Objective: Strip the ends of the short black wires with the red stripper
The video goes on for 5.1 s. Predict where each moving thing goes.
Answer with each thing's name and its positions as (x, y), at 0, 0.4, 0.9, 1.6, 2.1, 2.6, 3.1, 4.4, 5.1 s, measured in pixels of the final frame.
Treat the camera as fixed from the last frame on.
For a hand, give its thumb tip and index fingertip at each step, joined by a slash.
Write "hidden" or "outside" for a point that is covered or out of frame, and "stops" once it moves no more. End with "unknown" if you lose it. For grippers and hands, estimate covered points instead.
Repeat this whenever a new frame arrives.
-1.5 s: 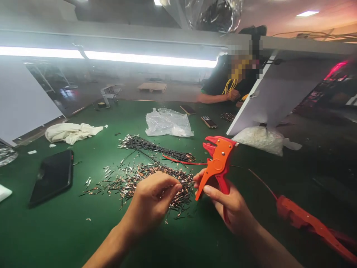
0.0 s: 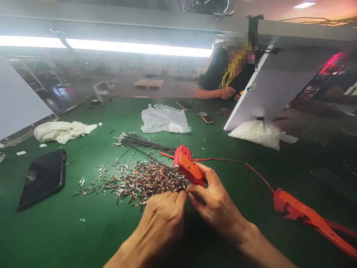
red wire stripper: (192, 172) (212, 158) (201, 166) (198, 173) (199, 181) (200, 187) (202, 193) (201, 192) (199, 187)
short black wire: (187, 191) (194, 199) (185, 182) (176, 180) (171, 178) (174, 181) (180, 186) (183, 187) (177, 184)
left hand: (176, 201)/(184, 209) (179, 212)/(190, 224) (174, 193)/(182, 188) (169, 191)/(174, 184) (164, 188)/(168, 180) (168, 187)/(173, 184) (173, 191)/(181, 190) (174, 193)/(183, 198) (172, 188)/(179, 189)
right hand: (191, 191)/(186, 192) (205, 176)/(199, 176) (194, 183)/(189, 183) (204, 192)/(192, 168) (206, 208)/(188, 197) (211, 222)/(187, 210) (216, 229)/(191, 224) (202, 205)/(197, 230) (194, 196)/(196, 220)

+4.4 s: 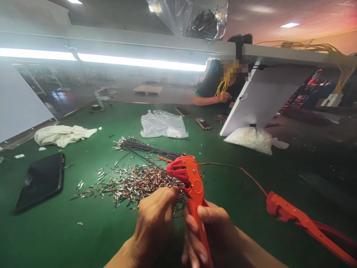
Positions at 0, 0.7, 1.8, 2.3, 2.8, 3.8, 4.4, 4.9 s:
red wire stripper: (197, 194) (195, 188) (201, 182) (196, 186) (197, 190) (197, 193) (197, 194) (200, 192)
short black wire: (180, 189) (175, 186) (189, 198) (177, 188) (164, 178) stops
left hand: (172, 195)/(180, 199) (170, 190)/(177, 191) (180, 217)/(189, 215) (175, 201)/(181, 196) (158, 182)/(163, 183) (158, 177)/(163, 178) (157, 178)/(166, 183) (154, 175)/(160, 178)
right hand: (198, 206)/(193, 230) (190, 197)/(193, 221) (199, 210)/(189, 199) (202, 219)/(188, 208) (204, 224)/(185, 219) (204, 228)/(190, 217) (202, 227)/(192, 219) (202, 229)/(195, 218)

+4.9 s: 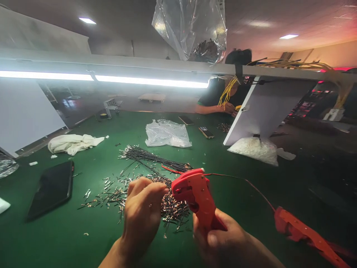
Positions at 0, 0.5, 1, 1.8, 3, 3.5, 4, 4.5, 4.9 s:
red wire stripper: (206, 205) (206, 203) (212, 182) (209, 185) (203, 211) (203, 208) (200, 206) stops
short black wire: (170, 188) (167, 183) (192, 203) (194, 207) (168, 184) (169, 188) (167, 183) (167, 182) (167, 187)
left hand: (160, 187)/(167, 190) (159, 184)/(168, 186) (180, 201)/(187, 206) (186, 202)/(183, 216) (170, 181)/(164, 198) (169, 184)/(160, 204) (167, 181)/(159, 202) (169, 179)/(162, 198) (169, 186)/(163, 198)
right hand: (209, 245)/(202, 233) (213, 238)/(200, 236) (201, 202)/(198, 194) (197, 207)/(198, 203) (195, 247)/(191, 239) (196, 242)/(198, 240) (193, 236)/(201, 236) (193, 227)/(197, 230) (193, 236)/(198, 239)

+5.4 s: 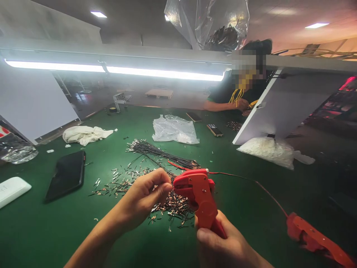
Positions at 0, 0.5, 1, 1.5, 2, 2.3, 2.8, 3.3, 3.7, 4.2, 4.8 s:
red wire stripper: (207, 205) (209, 211) (205, 206) (203, 207) (205, 210) (207, 210) (208, 210) (210, 209) (208, 208) (205, 201) (214, 194)
short black wire: (173, 187) (173, 184) (173, 180) (173, 183) (174, 182) (175, 185) (175, 186) (174, 186) (174, 184) (170, 176) (172, 181)
left hand: (174, 184)/(167, 195) (174, 179)/(167, 201) (173, 177)/(165, 192) (175, 180)/(166, 195) (175, 177)/(168, 189) (175, 182)/(169, 195) (174, 181)/(167, 195) (173, 183)/(167, 194) (174, 181)/(170, 194) (169, 174)/(165, 188) (165, 182)/(173, 185)
right hand: (198, 236)/(202, 232) (199, 239)/(204, 241) (199, 230)/(200, 243) (197, 231)/(194, 246) (198, 239)/(195, 249) (200, 238)/(196, 241) (201, 239)/(203, 239) (198, 233)/(208, 240) (197, 233)/(206, 252) (202, 220)/(190, 235) (210, 223)/(194, 212)

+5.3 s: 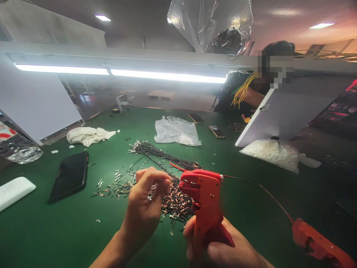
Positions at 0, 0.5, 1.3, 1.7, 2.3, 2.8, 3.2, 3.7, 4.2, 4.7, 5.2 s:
red wire stripper: (210, 213) (211, 211) (210, 209) (217, 187) (221, 185) (220, 189) (212, 190) (211, 195) (213, 195) (211, 207) (207, 213)
short black wire: (173, 181) (176, 185) (176, 180) (171, 177) (179, 194) (162, 193) (177, 192) (181, 187) (201, 216) (185, 203) (190, 207)
left hand: (164, 182)/(169, 186) (170, 183)/(170, 197) (171, 181)/(172, 190) (165, 179)/(171, 180) (174, 194)/(177, 201) (160, 195)/(162, 201) (176, 189)/(176, 196) (178, 192)/(181, 192) (199, 220)/(207, 228) (182, 205)/(186, 216) (190, 208)/(190, 228)
right hand: (208, 254)/(184, 236) (203, 246)/(193, 252) (208, 235)/(202, 247) (208, 200)/(210, 203) (214, 195)/(211, 194) (214, 203)/(206, 200) (207, 209)/(199, 204) (209, 226)/(194, 215) (203, 228)/(200, 215) (207, 250)/(194, 224) (200, 250)/(191, 232)

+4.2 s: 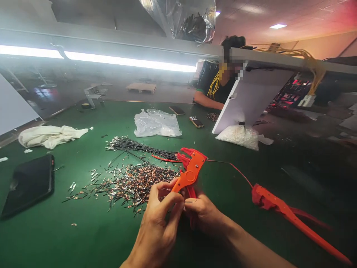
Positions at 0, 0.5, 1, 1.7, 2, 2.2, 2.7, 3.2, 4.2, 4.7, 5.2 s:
red wire stripper: (190, 177) (187, 188) (184, 193) (182, 195) (182, 193) (183, 193) (183, 194) (179, 194) (199, 173) stops
short black wire: (180, 197) (163, 188) (168, 191) (170, 189) (172, 189) (173, 188) (171, 188) (167, 188) hidden hidden hidden
left hand: (178, 201)/(185, 206) (160, 191)/(165, 199) (167, 192)/(168, 209) (176, 186)/(166, 208) (178, 184)/(168, 207) (181, 184)/(171, 206) (176, 184)/(171, 206) (171, 183)/(168, 204) (133, 183)/(144, 180) (142, 157)/(142, 152) (144, 152)/(144, 147)
right hand: (182, 207)/(179, 197) (184, 223)/(172, 205) (179, 226)/(170, 212) (176, 221)/(169, 215) (171, 215)/(169, 216) (170, 208)/(172, 219) (169, 210)/(174, 222) (169, 204)/(169, 224) (187, 180)/(185, 183) stops

